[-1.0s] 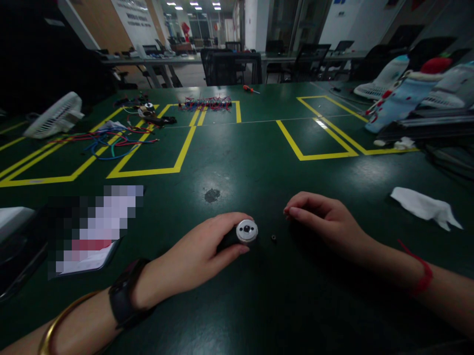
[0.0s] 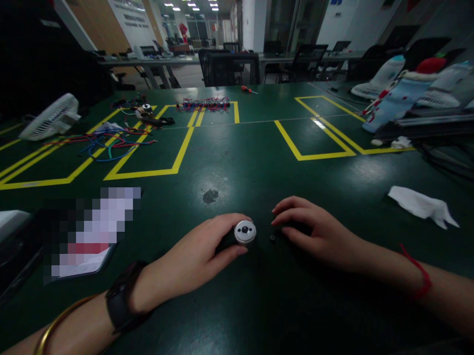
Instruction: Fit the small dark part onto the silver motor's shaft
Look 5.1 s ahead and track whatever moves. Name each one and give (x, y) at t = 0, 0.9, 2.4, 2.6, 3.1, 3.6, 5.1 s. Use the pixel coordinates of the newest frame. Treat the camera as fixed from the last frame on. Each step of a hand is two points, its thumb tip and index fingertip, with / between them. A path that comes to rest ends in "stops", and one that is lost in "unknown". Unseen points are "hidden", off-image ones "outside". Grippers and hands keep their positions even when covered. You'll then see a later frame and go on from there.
right hand: (286, 231)/(273, 228) (260, 227)/(257, 226) (288, 222)/(287, 227) (287, 223)/(286, 228) (287, 223)/(289, 229) (287, 223)/(288, 229) (278, 243)/(272, 239)

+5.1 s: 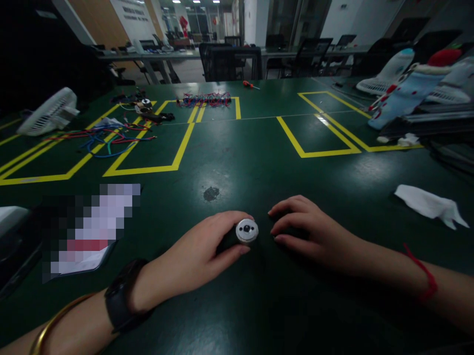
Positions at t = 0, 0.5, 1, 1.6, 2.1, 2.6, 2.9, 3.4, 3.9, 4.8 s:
small dark metal gear: (275, 236) (275, 237) (275, 237) (274, 236) (247, 225) (248, 228) (248, 228) (248, 228) (248, 228) (275, 237)
right hand: (281, 242)/(274, 237) (294, 213)/(291, 213) (292, 214)/(286, 216) (278, 241)/(273, 236) (249, 232)/(245, 226) (280, 216)/(275, 216) (293, 208)/(290, 213) (294, 207)/(291, 213) (265, 228)/(258, 221) (283, 243)/(275, 238)

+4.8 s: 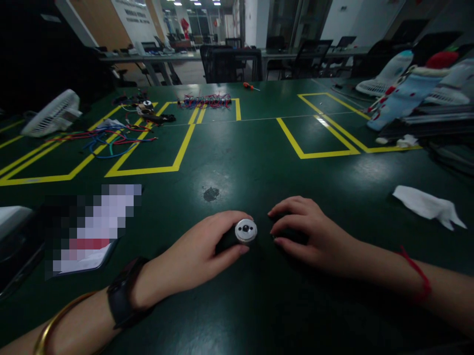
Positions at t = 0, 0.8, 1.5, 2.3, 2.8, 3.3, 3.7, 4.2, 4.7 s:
small dark metal gear: (274, 237) (274, 237) (273, 235) (246, 227) (246, 227) (246, 227) (246, 227) (246, 226) (275, 235)
right hand: (282, 243)/(274, 238) (295, 205)/(291, 202) (279, 239)/(274, 237) (264, 223)/(260, 221) (297, 207)/(296, 211) (297, 207)/(296, 212) (291, 211)/(291, 216) (251, 234)/(249, 227) (281, 240)/(276, 237)

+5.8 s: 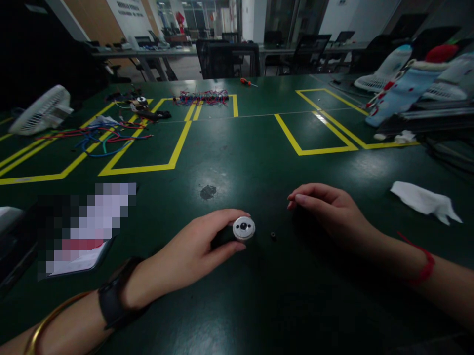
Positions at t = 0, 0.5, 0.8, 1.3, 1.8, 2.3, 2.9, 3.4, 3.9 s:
small dark metal gear: (273, 235) (273, 235) (273, 235) (251, 221) (244, 226) stops
right hand: (297, 197)/(292, 197) (294, 199)/(289, 199) (282, 241)/(274, 230) (258, 228)/(251, 223) (263, 230)/(254, 229) (292, 201)/(290, 204) (289, 204)/(288, 208) (290, 206)/(287, 209) (264, 221)/(256, 218)

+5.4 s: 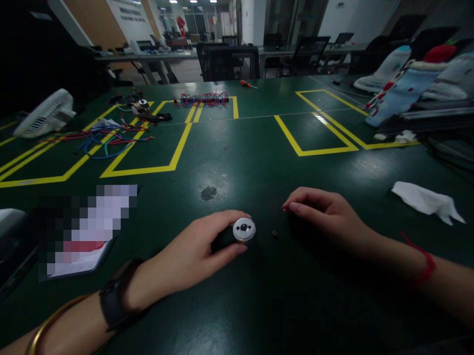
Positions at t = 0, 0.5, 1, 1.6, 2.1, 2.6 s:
small dark metal gear: (274, 234) (274, 234) (259, 226) (243, 225) stops
right hand: (290, 207)/(285, 210) (287, 214)/(282, 216) (267, 230)/(257, 228) (252, 234)/(239, 227) (288, 205)/(285, 210) (291, 206)/(289, 211)

